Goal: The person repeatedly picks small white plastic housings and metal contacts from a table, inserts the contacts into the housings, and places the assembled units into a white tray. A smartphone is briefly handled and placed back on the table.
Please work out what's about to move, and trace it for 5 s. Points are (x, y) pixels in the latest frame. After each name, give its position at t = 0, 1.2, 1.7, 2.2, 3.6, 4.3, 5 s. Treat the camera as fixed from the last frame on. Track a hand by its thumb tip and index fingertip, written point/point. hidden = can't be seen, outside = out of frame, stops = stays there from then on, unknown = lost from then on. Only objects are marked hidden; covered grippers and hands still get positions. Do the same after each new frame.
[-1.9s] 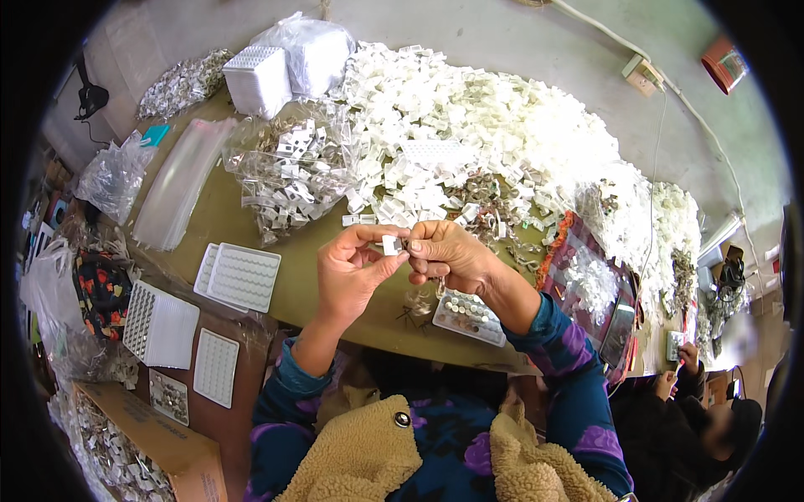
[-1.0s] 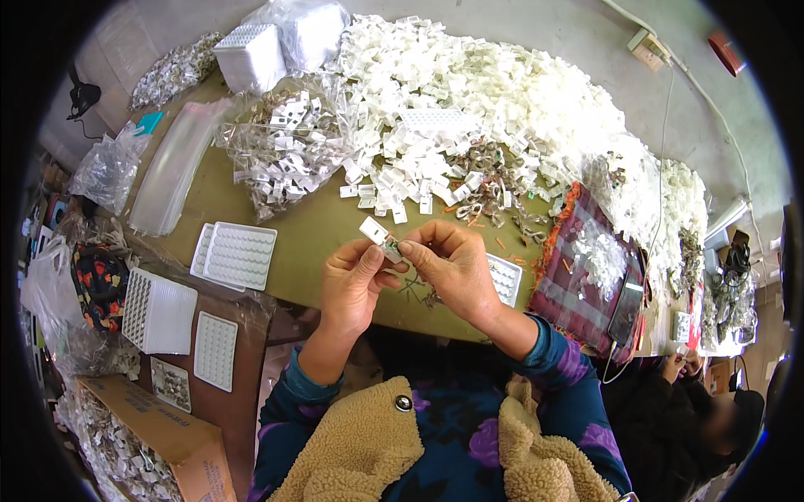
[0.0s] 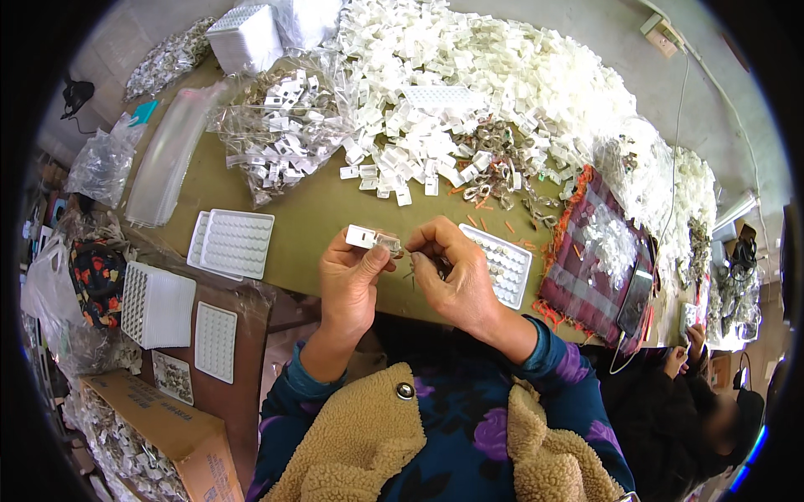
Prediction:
white hinged plastic housing: (373, 241) (387, 234) (398, 236) (406, 239) (419, 249) stops
coiled wire with small circuit board: (413, 266) hidden (418, 265) (425, 270) hidden (430, 275) (428, 277)
left hand: (383, 248)/(377, 235) (377, 241)/(390, 234) (391, 247)/(399, 238) (399, 252)/(406, 241) (414, 264)/(424, 261) (408, 255)/(417, 244) (404, 261)/(416, 251)
right hand: (408, 258)/(410, 254) (412, 253)/(406, 243) (509, 253)/(507, 243) (508, 257)/(502, 240) (438, 280)/(430, 257) (501, 268)/(501, 259) (429, 261)/(430, 251)

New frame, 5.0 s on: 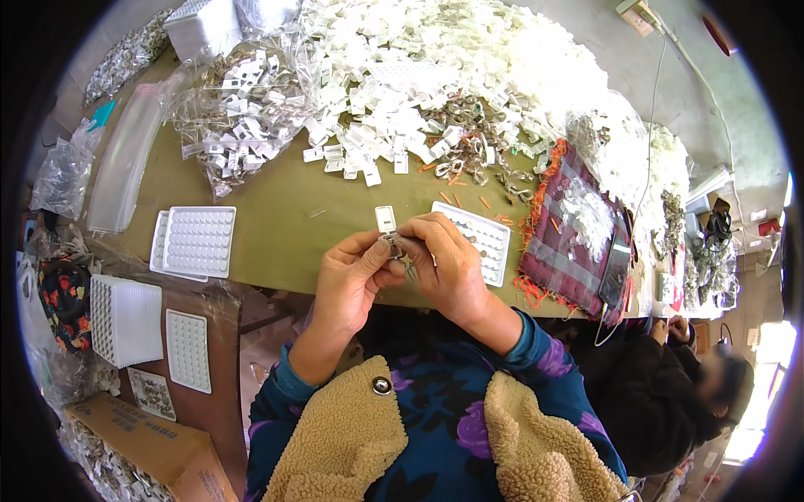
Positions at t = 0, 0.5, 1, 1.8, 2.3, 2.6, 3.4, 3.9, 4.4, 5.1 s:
white hinged plastic housing: (388, 228) (391, 226) (388, 227) (379, 240) (345, 222) (357, 221) (358, 223) (357, 223) (410, 241) (412, 261)
coiled wire with small circuit board: (404, 260) (406, 266) (408, 265) (384, 250) (371, 243) (378, 238) (380, 237) (379, 235) hidden hidden
left hand: (377, 244)/(389, 234) (379, 245)/(393, 237) (388, 238)/(396, 236) (355, 233)/(371, 243) (324, 211)/(350, 206) (335, 206)/(363, 207) (339, 209)/(366, 208) (340, 209)/(365, 207) (391, 232)/(411, 223) (400, 252)/(409, 251)
right hand: (404, 242)/(405, 232) (400, 254)/(399, 236) (398, 208)/(398, 211) (402, 274)/(406, 259) (565, 264)/(567, 264) (568, 256)/(570, 251) (563, 264)/(562, 259) (564, 253)/(566, 251) (473, 256)/(471, 241) (433, 267)/(417, 237)

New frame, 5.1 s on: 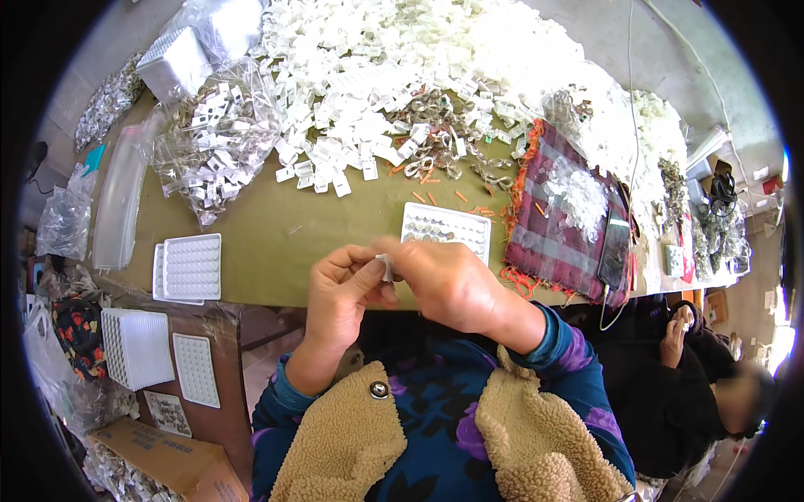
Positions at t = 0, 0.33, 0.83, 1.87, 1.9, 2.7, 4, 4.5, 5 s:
white hinged plastic housing: (384, 266) (388, 266) (313, 259) (338, 254) (338, 253) (384, 237) (391, 244) (384, 241) (376, 251)
coiled wire with small circuit board: hidden hidden (350, 258) (358, 267) (355, 266) (354, 259) (377, 256) (356, 268) (354, 265)
coiled wire with small circuit board: hidden hidden hidden (370, 258) (369, 257) (386, 254) (388, 258) (389, 257) (386, 264)
left hand: (372, 258)/(383, 255) (375, 258)/(387, 252) (298, 246)/(318, 244) (334, 253)/(342, 223) (351, 261)/(342, 224) (352, 260)/(344, 250) (367, 252)/(374, 244) (377, 269)/(371, 260) (374, 262)/(369, 265)
right hand: (406, 269)/(382, 242) (407, 266)/(405, 261) (405, 267)/(397, 249) (374, 265)/(373, 252) (373, 264)/(372, 253) (394, 246)/(394, 266) (394, 250)/(402, 268) (399, 248)/(404, 263) (395, 255)/(397, 267)

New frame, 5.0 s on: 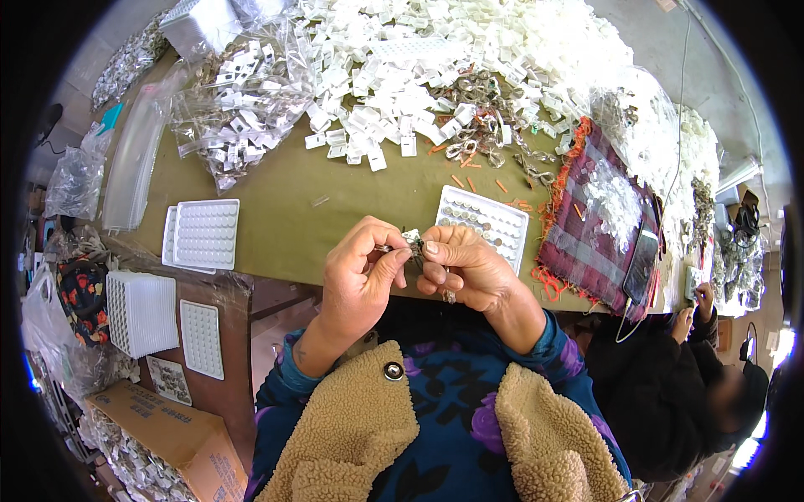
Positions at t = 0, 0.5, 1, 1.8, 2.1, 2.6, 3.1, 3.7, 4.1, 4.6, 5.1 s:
white hinged plastic housing: (411, 236) (375, 224) (381, 218) stops
white hinged plastic housing: hidden hidden (351, 156) (470, 251) (443, 237) (458, 253) (457, 260) (446, 270) (453, 289) (451, 264) (457, 279)
coiled wire with small circuit board: (387, 250) (345, 217) (354, 208) stops
coiled wire with small circuit board: (418, 250) (494, 243) (549, 245) (483, 264) (493, 267) (494, 275) (468, 280) (474, 287) (483, 295) (492, 293) (481, 293)
left hand: (405, 246)/(400, 249) (362, 213)/(360, 211) (349, 172)/(343, 163) (459, 254)/(462, 241) (454, 261)/(450, 239) (461, 271)/(463, 244) (444, 268)/(456, 259) (460, 285)/(451, 263) (470, 303)/(455, 282) (446, 268)/(461, 266) (452, 288)/(458, 273)
right hand: (429, 242)/(429, 254) (496, 245)/(499, 237) (548, 257)/(554, 251) (485, 276)/(489, 268) (495, 268)/(492, 260) (498, 279)/(496, 277) (466, 294)/(474, 274) (469, 299)/(482, 287) (481, 298)/(490, 293) (476, 296)/(470, 298) (481, 299)/(494, 292)

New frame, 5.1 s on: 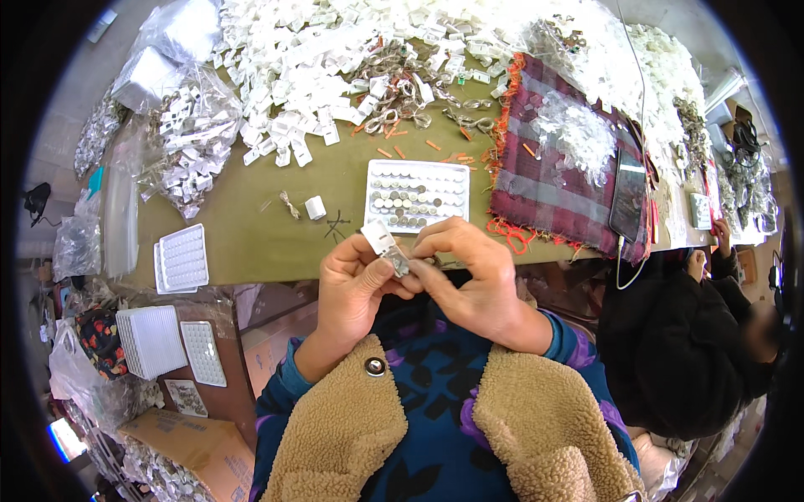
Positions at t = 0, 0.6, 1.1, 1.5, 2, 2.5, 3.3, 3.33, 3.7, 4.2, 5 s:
white hinged plastic housing: (386, 248) (386, 245) (387, 244) (383, 238) (385, 238) (386, 243) (374, 234) (376, 242) (370, 244) (384, 238) (375, 243)
coiled wire with small circuit board: (424, 259) (416, 261) (418, 260) (414, 251) (409, 259) (403, 268) (403, 270) (403, 270) (403, 271) (406, 274) (410, 280)
left hand: (382, 259)/(392, 243) (376, 252)/(388, 238) (378, 251)/(390, 239) (370, 247)/(384, 234) (376, 254)/(388, 240) (371, 250)/(385, 237) (377, 254)/(384, 242) (377, 257)/(383, 244) (369, 254)/(381, 243) (377, 255)/(388, 246) (380, 263)/(387, 254)
right hand: (418, 265)/(424, 254) (448, 223)/(444, 209) (451, 212)/(449, 202) (447, 215)/(440, 203) (402, 265)/(393, 250) (404, 259)/(393, 240) (416, 254)/(401, 233) (424, 248)/(410, 227) (441, 220)/(428, 205) (398, 256)/(395, 247) (392, 237)/(390, 236)

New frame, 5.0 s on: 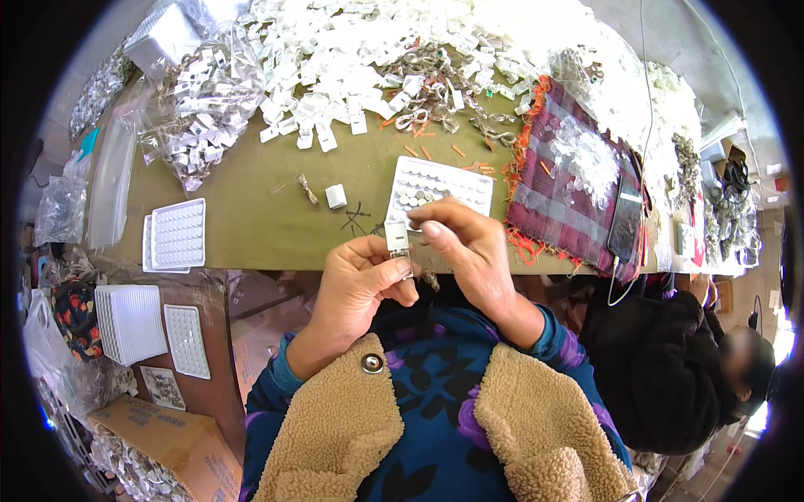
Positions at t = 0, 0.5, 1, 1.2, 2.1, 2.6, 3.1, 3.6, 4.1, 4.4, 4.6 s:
white hinged plastic housing: (397, 240) (399, 258) (434, 258) (446, 258) (446, 263) (444, 248) (446, 248) (449, 254) (451, 261) (443, 261) (441, 261)
coiled wire with small circuit board: (430, 280) (449, 274) (466, 268) (472, 266) (467, 277) (468, 271) (469, 265) (467, 272) hidden hidden hidden
left hand: (402, 260)/(407, 252) (377, 246)/(406, 249) (408, 240)/(427, 249) (432, 246)/(447, 240) (431, 253)/(447, 247) (425, 239)/(446, 232) (431, 238)/(448, 230) (433, 244)/(450, 238) (431, 255)/(450, 242) stops
right hand: (420, 235)/(413, 234) (406, 280)/(408, 253) (442, 275)/(457, 255) (539, 236)/(544, 230) (564, 204)/(565, 202) (466, 218)/(462, 215) (571, 192)/(574, 190) (574, 188)/(576, 188) (473, 258)/(478, 248) (461, 254)/(464, 250) (459, 257)/(464, 252)

